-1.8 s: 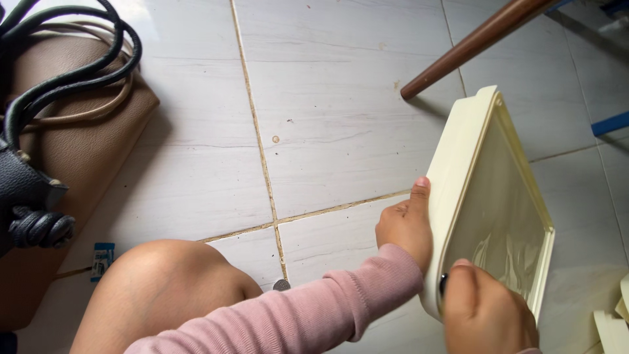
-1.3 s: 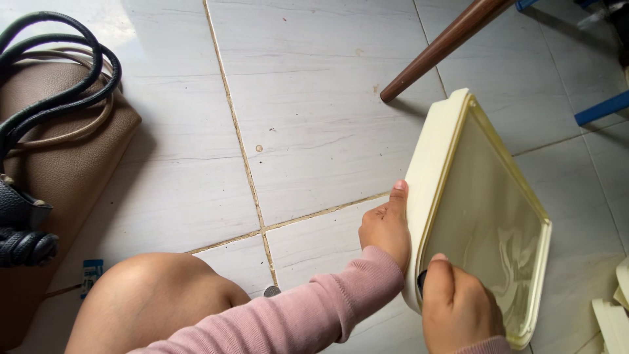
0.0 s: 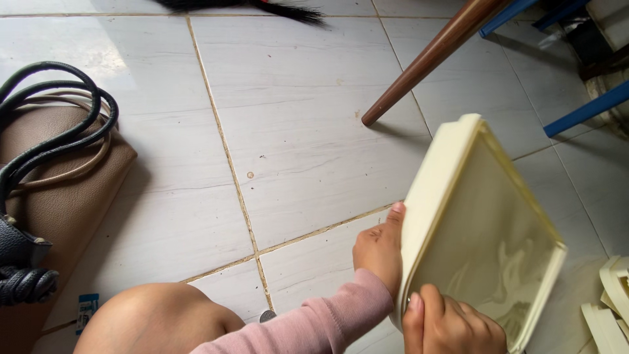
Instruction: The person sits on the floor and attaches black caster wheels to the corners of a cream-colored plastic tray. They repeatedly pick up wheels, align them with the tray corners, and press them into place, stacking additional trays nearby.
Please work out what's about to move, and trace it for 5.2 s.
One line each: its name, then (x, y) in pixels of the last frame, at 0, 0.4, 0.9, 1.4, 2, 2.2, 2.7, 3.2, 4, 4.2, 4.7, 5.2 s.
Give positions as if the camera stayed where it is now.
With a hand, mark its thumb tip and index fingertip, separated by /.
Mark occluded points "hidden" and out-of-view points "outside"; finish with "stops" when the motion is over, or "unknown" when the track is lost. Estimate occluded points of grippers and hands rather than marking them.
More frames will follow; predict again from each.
cream plastic tray with yellow rim: (482, 236) (473, 245) (460, 270) (463, 275) (481, 288) stops
black caster wheel: hidden (414, 309) (395, 310) (381, 285) (392, 286) stops
left hand: (398, 204)/(393, 255) (392, 211)/(395, 259) (394, 217)/(382, 231) (407, 241)/(392, 217) outside outside outside outside outside outside outside outside
right hand: (419, 295)/(425, 307) (430, 286)/(421, 296) (385, 293)/(404, 311) (428, 315)/(431, 292) outside outside outside outside outside outside outside outside

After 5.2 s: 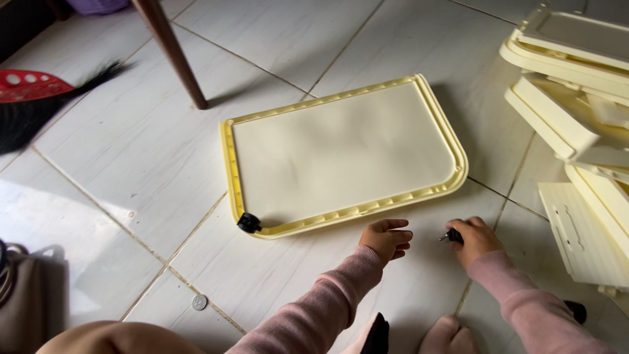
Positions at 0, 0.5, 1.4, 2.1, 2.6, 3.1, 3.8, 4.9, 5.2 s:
cream plastic tray with yellow rim: (342, 156) (343, 154) (343, 189) (328, 179) (312, 177) (289, 175) (278, 182) (251, 197) (249, 197)
black caster wheel: (249, 223) (251, 218) (306, 287) hidden hidden hidden hidden hidden hidden
black caster wheel: (454, 235) (394, 206) (282, 187) (195, 190) (205, 191) (181, 184) (136, 201) (155, 226) (175, 217)
left hand: (409, 235)/(407, 225) (263, 208)/(242, 200) (215, 192)/(207, 186) (216, 183)/(229, 185) (206, 178)/(227, 189) (188, 175)/(208, 172) (180, 169)/(198, 188) (150, 188)/(177, 206) (153, 193)/(177, 215)
right hand: (450, 243)/(446, 224) (388, 214)/(388, 200) (296, 208)/(302, 184) (220, 174)/(221, 171) (229, 181)/(233, 177) (204, 182)/(214, 166) (178, 207)/(164, 183) (188, 224)/(185, 205) (194, 213)/(212, 212)

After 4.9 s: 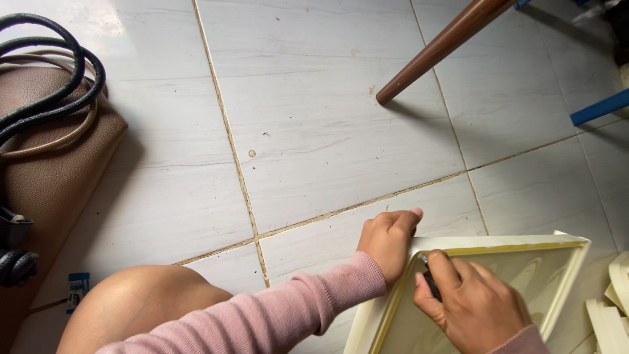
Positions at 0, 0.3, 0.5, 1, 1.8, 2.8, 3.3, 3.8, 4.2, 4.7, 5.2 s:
cream plastic tray with yellow rim: (472, 300) (473, 300) (470, 303) (488, 281) (486, 268) (468, 284) (477, 259) (484, 293) (460, 318) (440, 327) (428, 326)
black caster wheel: (432, 281) (437, 279) (435, 296) (465, 300) (453, 308) (461, 299) (448, 288) (445, 301) (444, 274) stops
left hand: (416, 209)/(407, 240) (412, 215)/(404, 251) (422, 215)/(424, 235) (451, 197)/(421, 239) (443, 204)/(433, 251) (448, 198)/(432, 249) (425, 213)/(425, 258) (426, 212)/(417, 257) (421, 201)/(419, 229) (422, 210)/(421, 226) (426, 209)/(419, 224)
right hand: (418, 279)/(434, 261) (421, 266)/(429, 277) (419, 286)/(435, 271) (434, 287)/(465, 280) (470, 274)/(450, 295) (437, 288)/(468, 279) (471, 269)/(457, 280) (451, 284)/(452, 285) (428, 297)/(465, 252) (414, 281)/(448, 252) (426, 285)/(447, 244)

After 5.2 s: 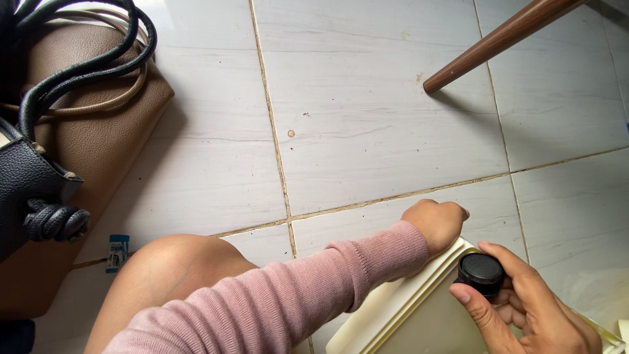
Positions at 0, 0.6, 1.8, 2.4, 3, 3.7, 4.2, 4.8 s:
cream plastic tray with yellow rim: (457, 329) (461, 332) (454, 330) (454, 333) (456, 335) (464, 330) (460, 305) (468, 294)
black caster wheel: hidden hidden hidden hidden hidden hidden (351, 349) (368, 311)
black caster wheel: (480, 274) (480, 277) (493, 283) (489, 288) (479, 289) (455, 258) (419, 205) (432, 183)
left hand: (462, 211)/(451, 226) (455, 214)/(446, 229) (462, 213)/(446, 228) (464, 211)/(451, 229) (464, 214)/(451, 233) (443, 185)/(438, 217) (443, 169)/(433, 175) (449, 170)/(439, 171)
right hand: (463, 286)/(488, 246) (450, 282)/(482, 255) (532, 275)/(545, 261) (473, 290)/(495, 277) (462, 299)/(485, 280) (461, 301)/(492, 283) (433, 324)/(434, 312) (360, 325)/(382, 294)

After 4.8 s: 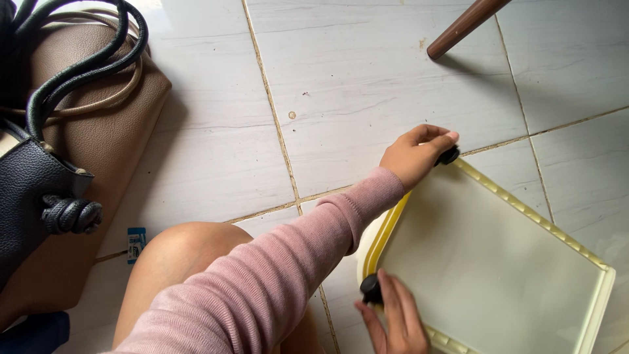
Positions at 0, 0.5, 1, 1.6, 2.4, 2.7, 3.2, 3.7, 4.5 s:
cream plastic tray with yellow rim: (486, 270) (500, 241) (498, 246) (497, 243) (494, 250) (497, 255) (475, 259) stops
black caster wheel: (372, 288) (400, 239) (399, 241) (407, 245) (402, 233) (400, 221) (397, 202) stops
black caster wheel: (447, 154) (486, 126) (484, 129) (482, 127) (473, 132) (481, 123) (496, 133) stops
left hand: (455, 137)/(447, 139) (421, 229)/(400, 221) (419, 215)/(403, 220) (408, 211)/(405, 210) (415, 204)/(412, 205) (460, 220)/(458, 215) outside outside outside
right hand: (361, 302)/(383, 271) (378, 248)/(403, 229) (378, 251)/(406, 225) (393, 279)/(419, 259) (441, 293)/(460, 260) (421, 288)/(440, 260) outside outside outside

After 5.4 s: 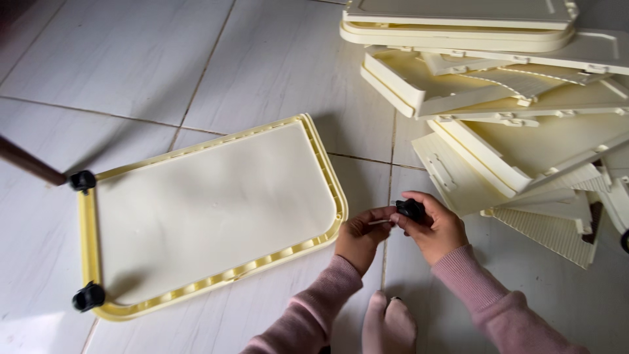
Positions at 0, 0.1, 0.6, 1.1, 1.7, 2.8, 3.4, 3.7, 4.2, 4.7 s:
cream plastic tray with yellow rim: (209, 214) (209, 214) (191, 226) (184, 233) (186, 233) (187, 229) (181, 226) (179, 227) (185, 222) (186, 223)
black caster wheel: (88, 297) (88, 297) (46, 312) (34, 321) (36, 318) (55, 318) (56, 319) (60, 322) (63, 318) (70, 318)
black caster wheel: (83, 180) (83, 180) (51, 194) (40, 200) (42, 198) hidden hidden (44, 210) (50, 209) (55, 213)
black caster wheel: (410, 209) (396, 204) (335, 240) (313, 242) (298, 250) (305, 238) (309, 225) (306, 229) (310, 229) (301, 218)
left hand: (386, 227)/(388, 210) (359, 228)/(355, 206) (286, 277)/(284, 232) (276, 288)/(264, 242) (274, 292)/(257, 244) (243, 298)/(227, 253) (241, 294)/(219, 251) (239, 292)/(216, 249) (241, 293)/(218, 251) (245, 284)/(219, 245)
right hand: (396, 220)/(401, 199) (386, 213)/(389, 198) (334, 236)/(326, 234) (301, 252)/(305, 240) (290, 262)/(285, 237) (305, 253)/(295, 230) (301, 239)/(318, 230) (298, 242)/(301, 223) (304, 239)/(306, 226) (308, 230)/(286, 208)

